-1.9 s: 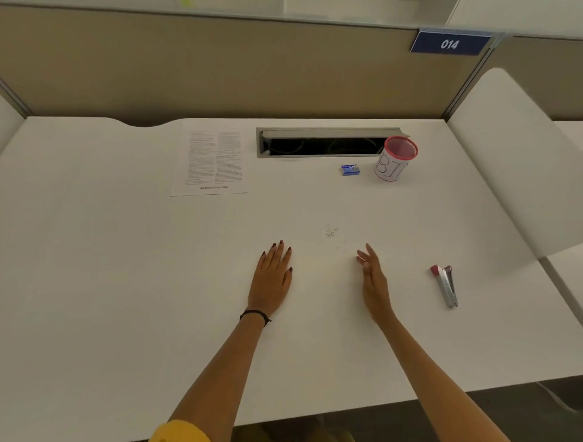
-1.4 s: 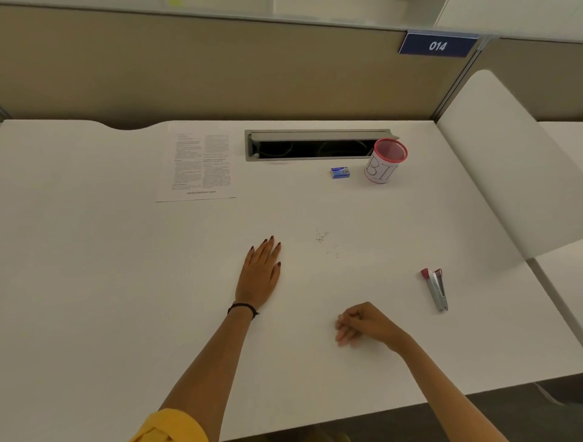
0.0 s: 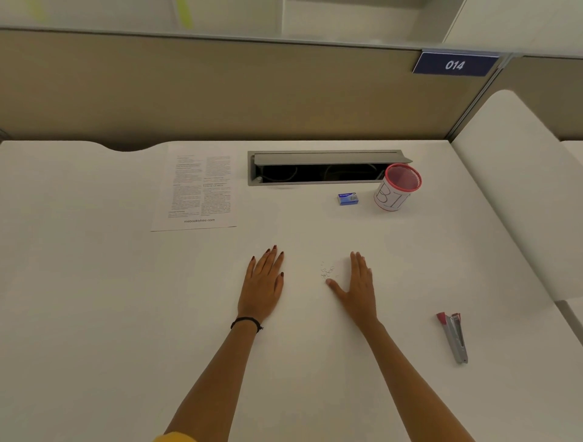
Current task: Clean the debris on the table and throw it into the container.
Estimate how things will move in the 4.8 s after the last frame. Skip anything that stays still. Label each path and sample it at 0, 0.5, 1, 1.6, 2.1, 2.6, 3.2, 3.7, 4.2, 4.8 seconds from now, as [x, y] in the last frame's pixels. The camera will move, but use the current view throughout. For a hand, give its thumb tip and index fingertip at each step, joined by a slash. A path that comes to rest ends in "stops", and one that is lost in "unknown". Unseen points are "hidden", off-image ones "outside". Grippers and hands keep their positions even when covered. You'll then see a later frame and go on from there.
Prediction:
small bunch of loose staple debris: [327, 271] [327, 271] [323, 266] [323, 275] [323, 283] [322, 277] hidden hidden hidden hidden
left hand: [279, 273]/[279, 252] [279, 266]/[279, 246] [279, 267]/[279, 246] [279, 267]/[279, 247] [279, 267]/[279, 246] [279, 267]/[279, 246] [285, 257]/[286, 236] [287, 250]/[289, 230] [285, 253]/[286, 235] [270, 282]/[271, 264]
right hand: [328, 278]/[355, 252] [333, 289]/[357, 278] [313, 270]/[334, 249] [322, 287]/[315, 271] [330, 297]/[325, 288] [337, 297]/[329, 288] [391, 212]/[388, 209] [410, 171]/[408, 168] [392, 209]/[390, 206] [333, 288]/[338, 267]

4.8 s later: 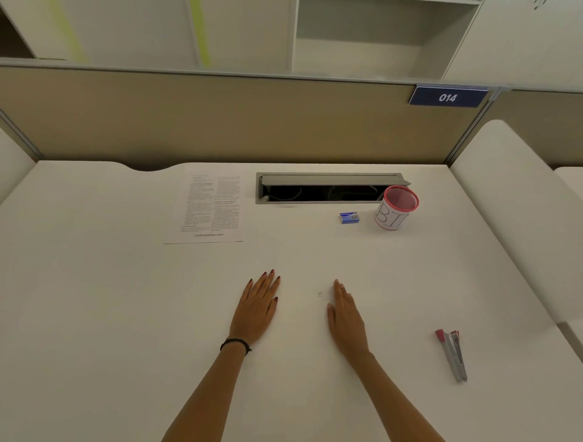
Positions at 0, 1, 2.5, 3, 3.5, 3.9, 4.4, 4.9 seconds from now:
left hand: [273, 294]/[274, 277] [268, 311]/[271, 289] [268, 311]/[271, 289] [268, 310]/[271, 288] [267, 310]/[271, 288] [267, 310]/[271, 288] [268, 310]/[271, 289] [276, 301]/[276, 279]
right hand: [333, 302]/[339, 282] [318, 304]/[315, 297] [325, 300]/[319, 303] [320, 308]/[308, 297] [329, 320]/[321, 312] [342, 325]/[330, 317] [363, 324]/[354, 322] [394, 264]/[391, 260]

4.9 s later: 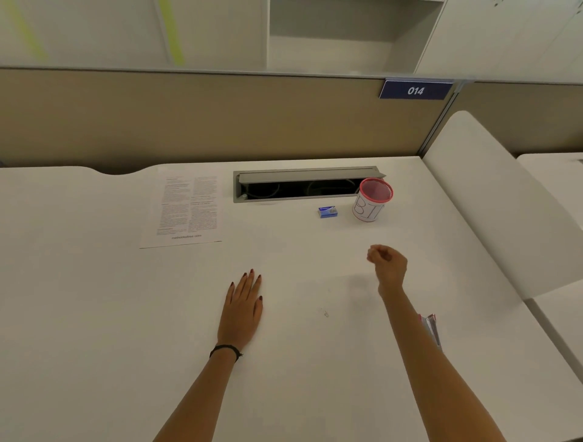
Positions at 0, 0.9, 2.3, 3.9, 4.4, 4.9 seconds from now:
small bunch of loose staple debris: [326, 314] [326, 314] hidden hidden hidden outside
left hand: [258, 297]/[257, 276] [261, 275]/[259, 256] [270, 342]/[266, 318] outside/[383, 423] outside outside
right hand: [371, 254]/[369, 250] [389, 192]/[381, 190] [310, 368]/[298, 337] outside unknown

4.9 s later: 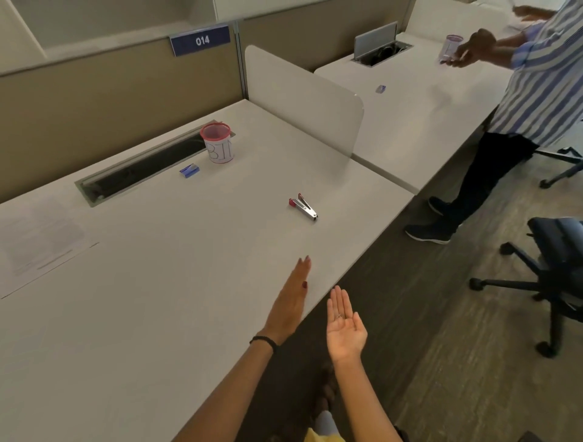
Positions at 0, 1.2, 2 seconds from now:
small bunch of loose staple debris: [340, 318] [289, 193] hidden
left hand: [309, 282]/[309, 259] [219, 220]/[207, 209] [204, 209]/[196, 201]
right hand: [355, 311]/[340, 293] [294, 172]/[281, 169] [212, 113]/[206, 119]

